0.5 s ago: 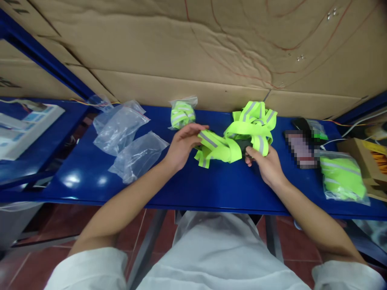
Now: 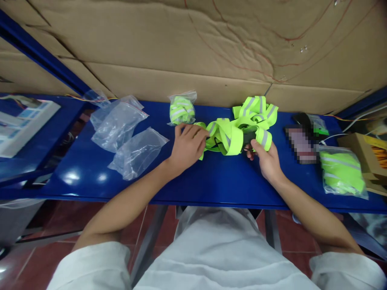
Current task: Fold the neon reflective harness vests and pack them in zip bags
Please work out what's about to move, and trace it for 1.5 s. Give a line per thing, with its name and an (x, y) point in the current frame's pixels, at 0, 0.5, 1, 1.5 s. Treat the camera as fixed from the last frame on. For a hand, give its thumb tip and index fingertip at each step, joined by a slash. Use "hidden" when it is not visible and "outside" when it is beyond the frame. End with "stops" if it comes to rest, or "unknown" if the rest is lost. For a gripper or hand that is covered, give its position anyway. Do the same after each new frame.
neon reflective harness vest with black buckle: (230, 137) (222, 139) (220, 145) (222, 143)
left hand: (205, 141)/(211, 140) (219, 151)/(222, 142) (221, 160)/(220, 158) (222, 161)/(220, 144)
right hand: (249, 141)/(249, 145) (234, 155)/(232, 156) (227, 161)/(236, 164) (240, 148)/(242, 151)

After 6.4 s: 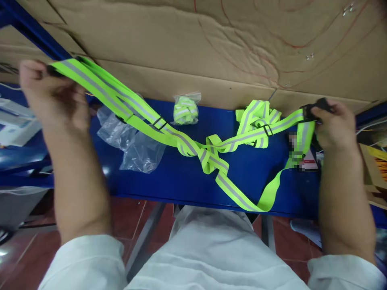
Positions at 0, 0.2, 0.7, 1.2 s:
left hand: (78, 85)/(36, 76) (105, 95)/(82, 86) (141, 103)/(131, 98) unknown
right hand: (310, 113)/(315, 103) (272, 122)/(283, 106) (208, 168)/(212, 158) (209, 153)/(209, 148)

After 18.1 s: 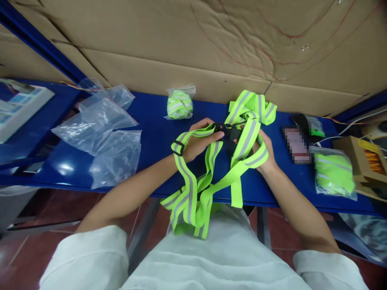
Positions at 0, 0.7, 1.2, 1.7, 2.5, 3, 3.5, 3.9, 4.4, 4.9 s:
neon reflective harness vest with black buckle: (213, 168) (213, 169) (211, 167) (210, 168) (210, 171) (212, 167) (215, 168) (221, 167) stops
left hand: (226, 134)/(217, 132) (228, 136)/(217, 135) (226, 137)/(220, 139) (227, 138)/(221, 144) (228, 145)/(221, 145) (226, 140)/(223, 131) (224, 139)/(225, 128) (220, 127)/(229, 134) (232, 140)/(224, 139) (229, 139)/(214, 167)
right hand: (245, 134)/(242, 127) (248, 132)/(247, 126) (253, 146)/(248, 141) (254, 150)/(249, 146) (249, 153)/(245, 151) (255, 136)/(238, 130) (239, 139)/(236, 137) (248, 131)/(248, 127) (251, 131)/(251, 127) (259, 130)/(260, 126)

